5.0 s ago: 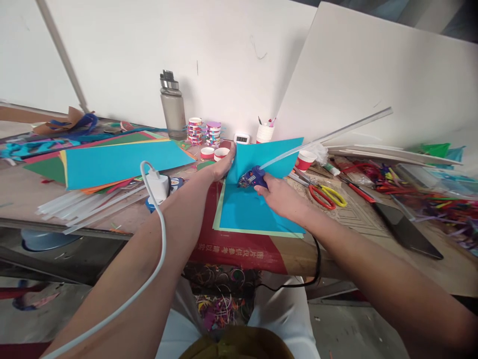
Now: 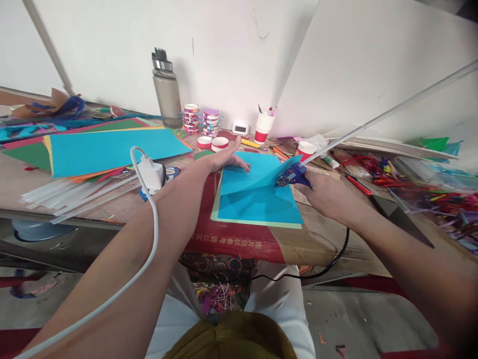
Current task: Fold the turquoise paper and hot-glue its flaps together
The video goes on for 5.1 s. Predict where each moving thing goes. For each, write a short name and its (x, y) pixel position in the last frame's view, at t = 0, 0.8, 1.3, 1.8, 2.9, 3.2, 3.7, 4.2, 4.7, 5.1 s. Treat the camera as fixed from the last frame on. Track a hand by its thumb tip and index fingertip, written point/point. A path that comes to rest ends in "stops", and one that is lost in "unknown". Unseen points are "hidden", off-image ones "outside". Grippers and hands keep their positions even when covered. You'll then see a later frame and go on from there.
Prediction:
blue hot glue gun: (294, 176) (335, 178) (342, 174) (334, 174) (337, 178) stops
left hand: (241, 139)/(249, 173) (243, 144)/(250, 172) (247, 178)/(248, 175) (247, 181)/(247, 175) (245, 185)/(247, 176) (244, 186)/(247, 176) (244, 148)/(253, 159) (244, 149)/(252, 158) (248, 175)/(251, 170) (247, 175)/(250, 170)
right hand: (297, 184)/(300, 183) (334, 184)/(330, 191) (337, 170)/(337, 178) (333, 170)/(346, 172) (251, 195)/(250, 175) (256, 203)/(254, 181) (232, 202)/(236, 179) (219, 206)/(222, 180) (259, 174)/(250, 160) (261, 189)/(260, 173)

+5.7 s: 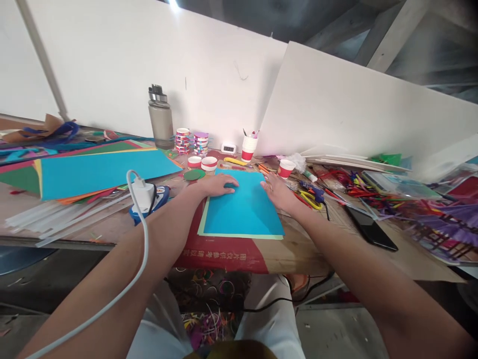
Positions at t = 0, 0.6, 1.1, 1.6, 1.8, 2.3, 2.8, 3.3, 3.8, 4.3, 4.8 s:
left hand: (235, 191)/(239, 188) (236, 193)/(236, 186) (233, 192)/(234, 184) (247, 196)/(245, 185) (249, 199)/(247, 186) (242, 192)/(239, 181) (242, 193)/(235, 180) (235, 189)/(230, 179) (247, 190)/(242, 181) (243, 190)/(236, 179) (245, 193)/(235, 180)
right hand: (261, 183)/(262, 175) (269, 188)/(258, 186) (268, 192)/(264, 190) (266, 188)/(262, 189) (263, 182)/(263, 174) (242, 199)/(244, 187) (238, 185)/(241, 176) (236, 189)/(239, 182) (242, 191)/(241, 181) (241, 190)/(242, 181) unknown

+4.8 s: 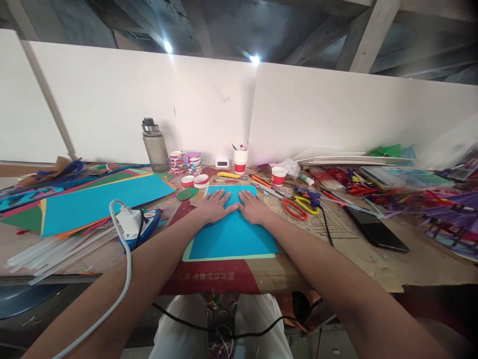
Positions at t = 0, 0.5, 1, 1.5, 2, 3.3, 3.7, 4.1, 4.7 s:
left hand: (238, 206)/(230, 193) (229, 203)/(219, 191) (245, 206)/(239, 195) (245, 205)/(239, 193) (238, 202)/(230, 192) (236, 203)/(228, 193) (236, 204)/(228, 193) (232, 200)/(223, 188) (234, 204)/(229, 194)

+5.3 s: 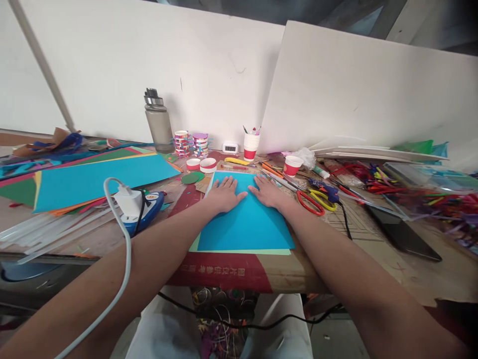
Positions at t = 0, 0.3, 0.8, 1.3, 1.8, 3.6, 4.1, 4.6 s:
turquoise paper sheet: (243, 210) (243, 211) (243, 210) (244, 207) (245, 207) (250, 195) (257, 195) (253, 199)
right hand: (249, 187)/(255, 178) (249, 184)/(256, 174) (246, 187)/(247, 180) (252, 206)/(246, 192) (256, 227)/(249, 207) (260, 174)/(263, 178) (273, 157)/(267, 159) (229, 225)/(225, 218)

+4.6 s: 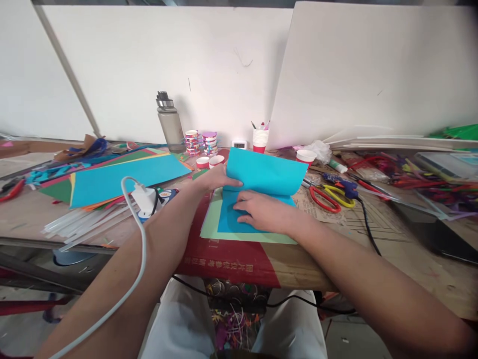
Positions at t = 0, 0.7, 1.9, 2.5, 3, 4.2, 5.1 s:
blue hot glue gun: (346, 185) (346, 185) (346, 184) (362, 163) (349, 156) (296, 189) (281, 193)
left hand: (245, 186)/(246, 176) (244, 187)/(246, 175) (247, 180)/(246, 171) (248, 180)/(246, 174) (249, 178)/(244, 179) (250, 179)/(244, 183) (250, 177)/(236, 185)
right hand: (237, 221)/(234, 214) (238, 213)/(245, 208) (340, 183)/(348, 190) (358, 172)/(360, 175) (335, 178)/(341, 172) (298, 199)/(300, 195) (286, 201)/(286, 198)

